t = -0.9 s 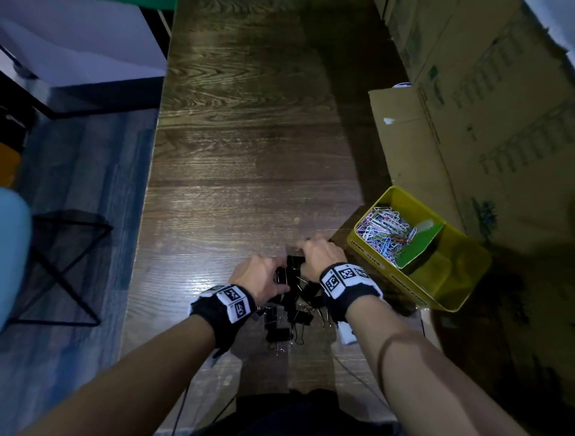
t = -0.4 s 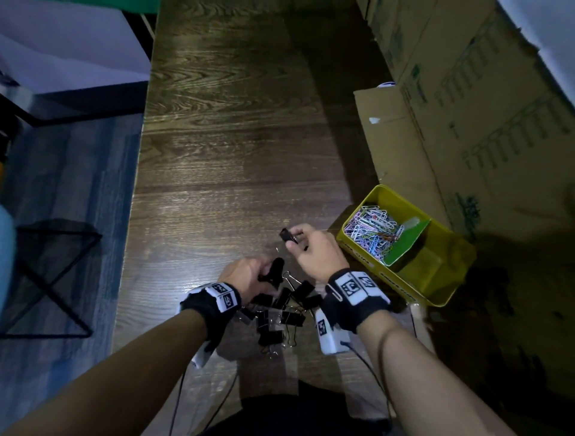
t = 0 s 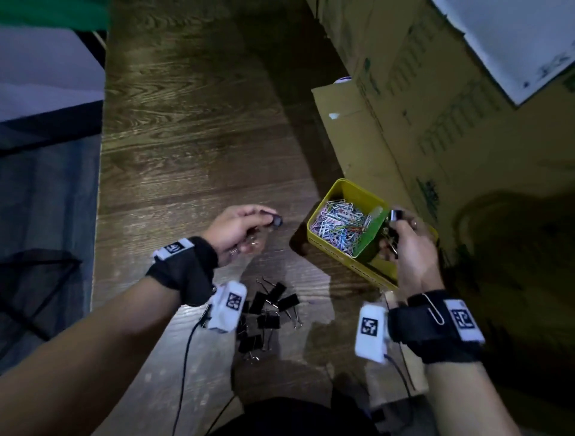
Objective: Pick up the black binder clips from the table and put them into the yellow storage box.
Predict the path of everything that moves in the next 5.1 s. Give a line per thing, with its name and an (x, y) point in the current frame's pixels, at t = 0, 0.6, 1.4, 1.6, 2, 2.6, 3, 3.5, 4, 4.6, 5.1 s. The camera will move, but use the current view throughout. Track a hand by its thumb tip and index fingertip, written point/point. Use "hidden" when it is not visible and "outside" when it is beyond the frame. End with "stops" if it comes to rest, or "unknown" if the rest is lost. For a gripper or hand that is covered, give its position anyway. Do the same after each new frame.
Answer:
yellow storage box: (368, 233) (368, 229) (257, 218) stops
black binder clip: (274, 220) (408, 248) hidden hidden hidden hidden hidden hidden hidden hidden hidden
black binder clip: hidden hidden (225, 307) (223, 314) (224, 308) (188, 266) (212, 281) hidden hidden hidden hidden
bunch of black binder clips: hidden hidden (287, 302) (289, 302) (285, 295) (279, 289) (290, 285) (305, 262) (306, 258) (296, 221) hidden
black binder clip: hidden hidden hidden hidden (245, 298) (245, 298) (245, 298) (246, 292) (226, 281) (271, 225) hidden
left hand: (269, 222)/(274, 216) (411, 259)/(399, 243) (224, 323)/(234, 301) (227, 332)/(228, 303) (229, 312)/(222, 312) (179, 255)/(202, 258) (227, 262)/(221, 262) (254, 301)/(248, 281) (229, 286)/(226, 281) (276, 216)/(284, 213) (249, 247)/(251, 237)
right hand: (388, 221)/(382, 211) (423, 249)/(421, 231) (312, 230)/(312, 219) (287, 300)/(290, 285) (285, 305)/(288, 297) (270, 295)/(282, 285) (280, 292)/(286, 280) (311, 259)/(296, 258) (297, 250)/(293, 244) (286, 198)/(279, 204) (265, 239)/(256, 233)

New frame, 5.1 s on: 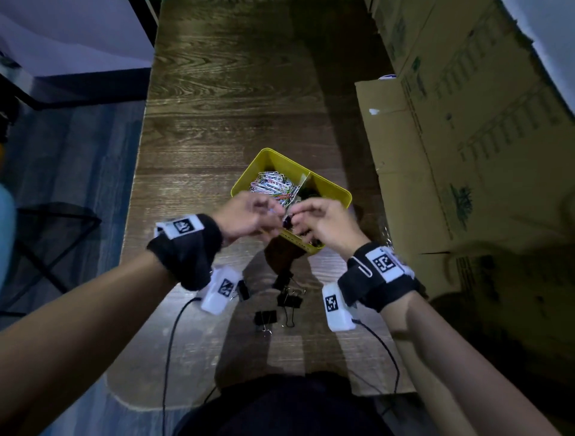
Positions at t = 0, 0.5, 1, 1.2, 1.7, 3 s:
black binder clip: (220, 286) (217, 287) (193, 267) (196, 268) hidden hidden
black binder clip: (282, 280) (278, 272) (272, 262) (285, 266) hidden hidden
black binder clip: (289, 300) (289, 300) (289, 300) (289, 300) (288, 288) (300, 252)
black binder clip: (265, 317) (265, 317) (265, 317) (265, 317) (265, 317) (265, 285)
left hand: (283, 222)/(286, 213) (224, 299)/(235, 270) (208, 267)/(215, 247) (215, 272)/(231, 255) (249, 300)/(251, 276) (265, 306)/(266, 295)
right hand: (299, 217)/(291, 211) (268, 287)/(275, 267) (266, 247)/(258, 250) (262, 270)/(278, 276) (284, 295)/(286, 288) (294, 252)/(283, 242)

